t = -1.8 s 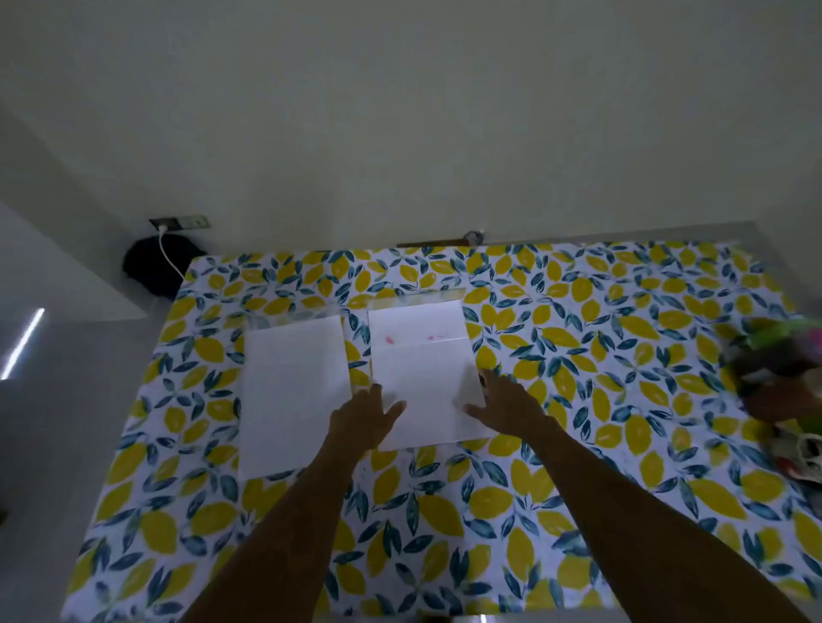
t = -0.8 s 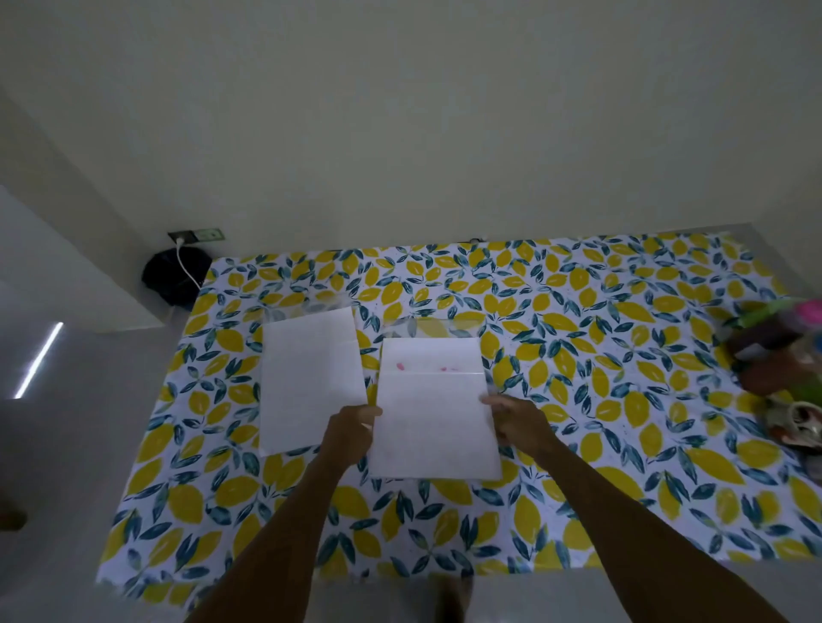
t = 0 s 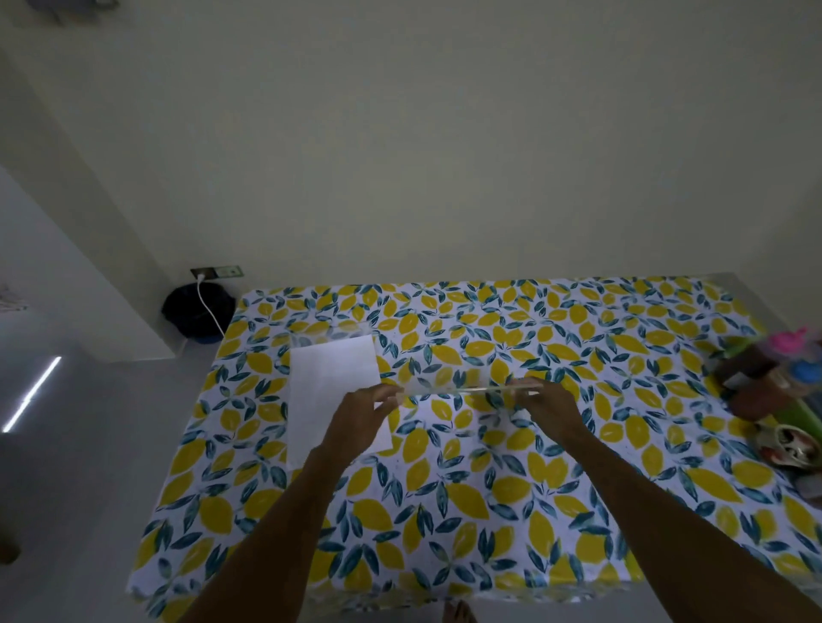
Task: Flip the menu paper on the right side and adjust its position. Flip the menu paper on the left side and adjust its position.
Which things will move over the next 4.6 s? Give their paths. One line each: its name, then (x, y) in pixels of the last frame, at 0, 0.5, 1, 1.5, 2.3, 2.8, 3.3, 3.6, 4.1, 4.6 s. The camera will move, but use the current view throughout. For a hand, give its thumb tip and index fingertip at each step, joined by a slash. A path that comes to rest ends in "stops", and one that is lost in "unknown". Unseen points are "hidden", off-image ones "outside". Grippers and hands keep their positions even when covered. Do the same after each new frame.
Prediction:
Chinese food menu in clear stand: (460, 389) (449, 335) stops
Thai food menu in clear stand: (335, 396) (335, 396) (335, 396) (335, 396) (334, 396) (331, 408) (325, 462) (326, 464) (318, 383) (320, 345)
left hand: (401, 398)/(404, 395) (396, 328)/(392, 337) (397, 327)/(393, 330) (398, 340)/(391, 334) (299, 396)/(288, 393) (278, 417)/(280, 402) (255, 475)/(264, 464) (254, 481)/(261, 463) (253, 417)/(259, 405) (262, 340)/(264, 352)
right hand: (513, 398)/(511, 393) (498, 344)/(502, 351) (495, 337)/(497, 342) (498, 343)/(498, 342) (360, 400)/(366, 387) (377, 414)/(374, 399) (371, 458)/(365, 454) (378, 459)/(374, 454) (368, 381)/(366, 385) (368, 336)/(378, 349)

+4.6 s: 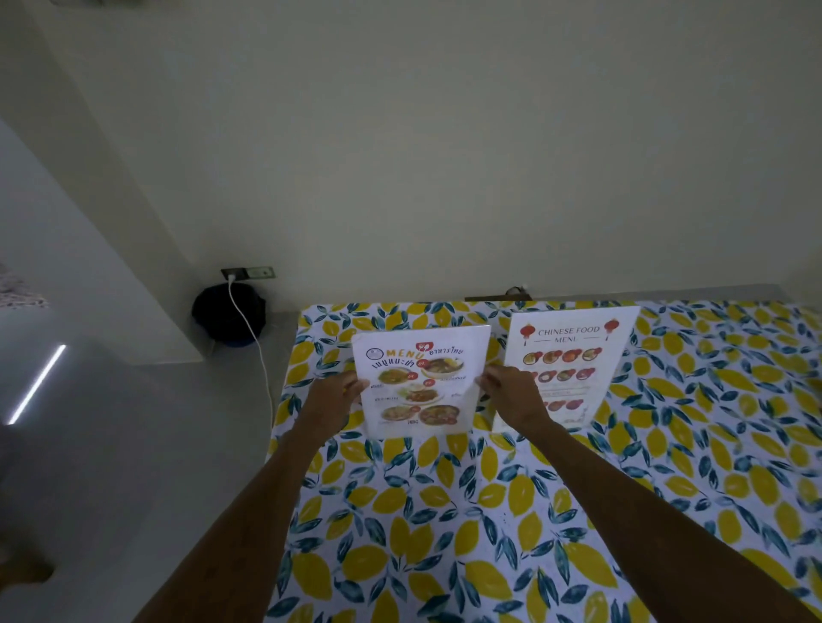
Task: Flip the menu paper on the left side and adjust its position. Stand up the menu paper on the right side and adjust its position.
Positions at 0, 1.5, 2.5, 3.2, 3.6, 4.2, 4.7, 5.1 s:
Chinese food menu in clear stand: (563, 369) (563, 369) (563, 369) (566, 358) (640, 323) (795, 262) (788, 269) (771, 272)
Thai food menu in clear stand: (421, 383) (419, 377) (404, 381) stops
left hand: (364, 381)/(363, 392) (368, 379)/(358, 404) (537, 409)/(507, 405) (537, 371)/(519, 373) (616, 335)/(596, 340) (800, 273)/(781, 281) (797, 271)/(775, 275) (784, 274)/(761, 280)
right hand: (480, 376)/(490, 392) (484, 374)/(486, 371) (652, 429)/(648, 408) (621, 374)/(625, 374) (704, 339)/(710, 341) outside outside outside

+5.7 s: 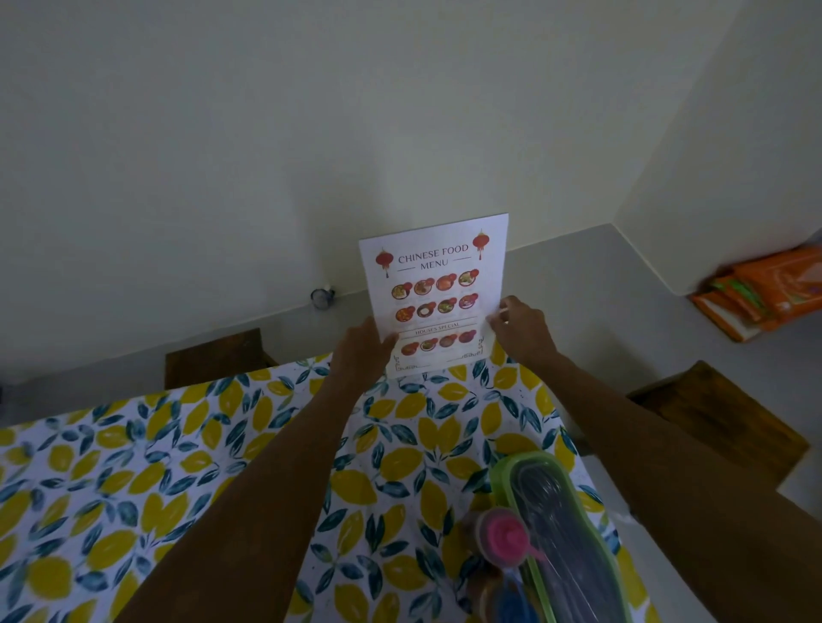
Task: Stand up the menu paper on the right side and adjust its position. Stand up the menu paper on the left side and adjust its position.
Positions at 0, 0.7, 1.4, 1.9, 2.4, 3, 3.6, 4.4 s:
left hand: (398, 331)/(379, 330) (278, 455)/(254, 426) outside outside outside outside outside outside
right hand: (492, 315)/(499, 311) (375, 428)/(391, 387) outside outside outside outside outside outside

